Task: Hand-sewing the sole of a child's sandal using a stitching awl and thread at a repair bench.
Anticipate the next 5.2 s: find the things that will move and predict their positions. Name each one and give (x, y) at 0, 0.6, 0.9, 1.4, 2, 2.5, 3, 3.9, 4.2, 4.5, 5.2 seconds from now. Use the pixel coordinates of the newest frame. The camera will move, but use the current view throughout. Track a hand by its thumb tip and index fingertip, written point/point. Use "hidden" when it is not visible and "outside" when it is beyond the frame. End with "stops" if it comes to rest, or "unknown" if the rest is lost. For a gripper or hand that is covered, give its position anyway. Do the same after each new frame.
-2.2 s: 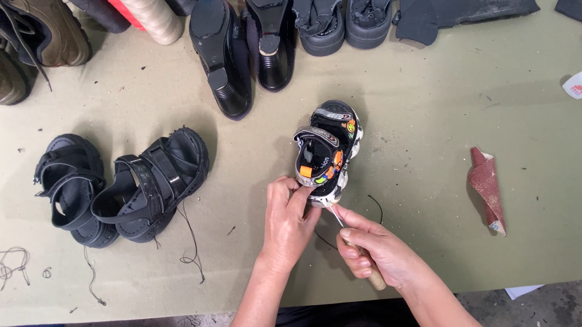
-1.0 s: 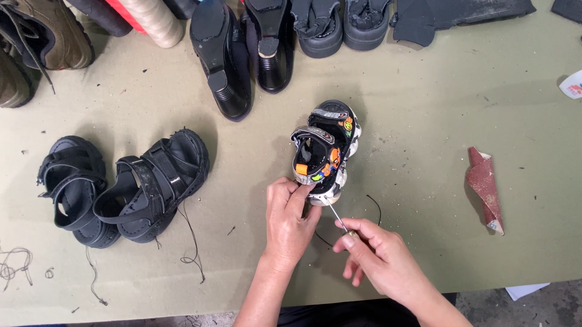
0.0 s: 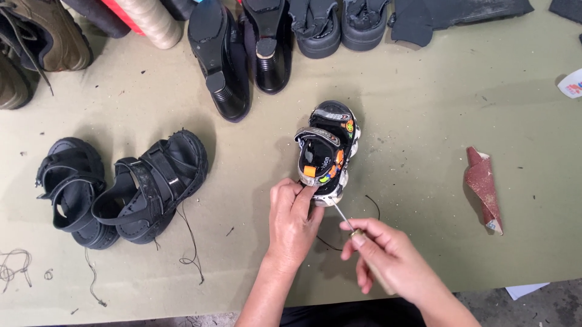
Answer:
wooden-handled stitching awl: (358, 235) (359, 234) (362, 233) (363, 232) (365, 227) (364, 239) (366, 189) (356, 181) stops
black stitching thread: (338, 249) (338, 249) (338, 249) (338, 249) (338, 249) (338, 249) (338, 249) (325, 246) stops
left hand: (313, 197)/(313, 185) (313, 197)/(313, 184) (312, 197)/(312, 184) (311, 195)/(311, 184) (312, 196)/(312, 184) (311, 197)/(310, 185) (312, 200)/(310, 191) (308, 205)/(307, 198) (304, 205)/(306, 203) (304, 204)/(308, 202) (299, 203)/(303, 201)
right hand: (354, 240)/(339, 229) (360, 242)/(351, 223) (366, 243)/(360, 222) (369, 244)/(360, 227) (372, 241)/(368, 221) (369, 254)/(367, 234) (345, 199)/(345, 208) (329, 199)/(346, 204) stops

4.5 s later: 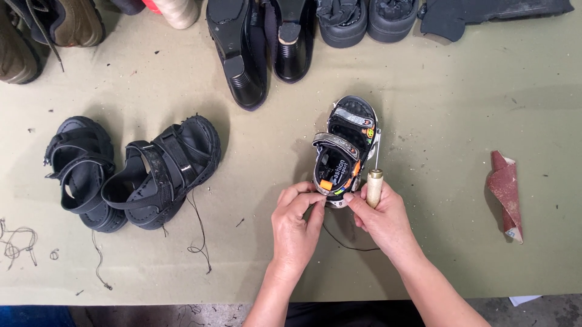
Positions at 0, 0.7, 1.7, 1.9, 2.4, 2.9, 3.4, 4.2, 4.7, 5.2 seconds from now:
wooden-handled stitching awl: (375, 179) (374, 179) (374, 179) (374, 179) (374, 180) (374, 184) (372, 189) (386, 237) (375, 243) (370, 240)
black stitching thread: (350, 247) (349, 247) (348, 248) (348, 248) (349, 248) (349, 248) (336, 243) (341, 250) stops
left hand: (321, 200)/(326, 198) (316, 198)/(320, 196) (312, 195)/(316, 193) (312, 195)/(316, 193) (315, 200)/(318, 197) (339, 234)/(343, 235) (362, 276)/(363, 278) (330, 212)/(331, 194) (334, 201)/(334, 180) (333, 201)/(333, 180)
right hand: (345, 196)/(364, 202) (346, 196)/(360, 199) (347, 197)/(361, 201) (347, 197)/(361, 201) (345, 196)/(365, 203) (349, 200)/(367, 209) (348, 206)/(369, 215) (383, 249)/(380, 247) (375, 254)/(365, 232) (370, 250)/(362, 224)

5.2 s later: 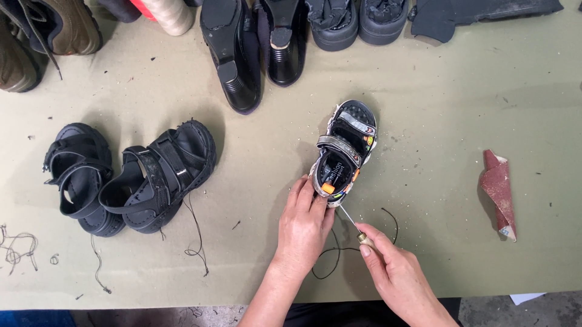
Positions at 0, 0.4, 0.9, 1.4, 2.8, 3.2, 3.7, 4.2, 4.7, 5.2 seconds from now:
wooden-handled stitching awl: (365, 240) (363, 240) (357, 234) (354, 228) (365, 251) (357, 246) (356, 242) (354, 237) (351, 233) (350, 229)
left hand: (327, 201)/(326, 181) (330, 200)/(323, 189) (327, 199)/(325, 183) (326, 200)/(324, 181) (318, 201)/(319, 185) (320, 200)/(318, 190) stops
right hand: (365, 249)/(357, 225) (363, 251)/(356, 224) (358, 248)/(355, 222) (354, 240)/(350, 215) (368, 264)/(358, 233) (359, 256)/(350, 227) (358, 252)/(350, 223) (354, 251)/(352, 219) (352, 247)/(351, 218) (350, 240)/(346, 213)

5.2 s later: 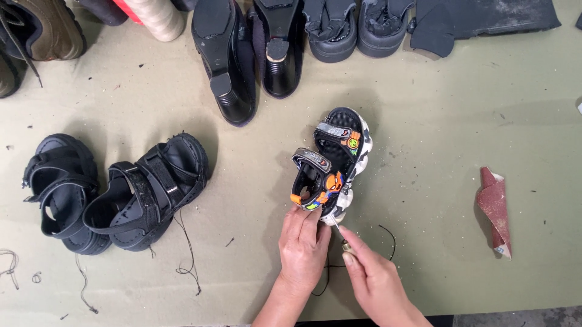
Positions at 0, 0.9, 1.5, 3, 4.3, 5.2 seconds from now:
left hand: (316, 216)/(320, 208) (314, 216)/(315, 206) (317, 217)/(317, 205) (317, 219)/(316, 213) (315, 219)/(320, 211) (312, 231)/(313, 223)
right hand: (348, 259)/(344, 231) (342, 257)/(340, 226) (344, 256)/(341, 225) (342, 252)/(333, 223) stops

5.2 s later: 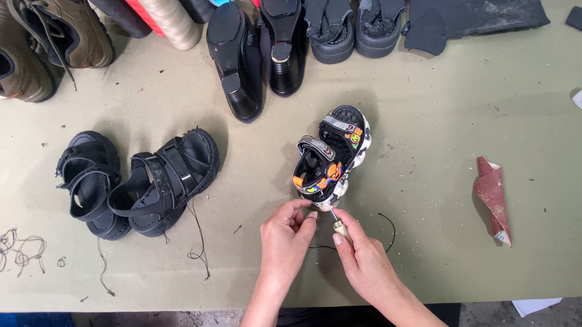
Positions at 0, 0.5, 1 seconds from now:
left hand: (312, 215)/(313, 208) (309, 273)/(319, 235) (312, 210)/(309, 196)

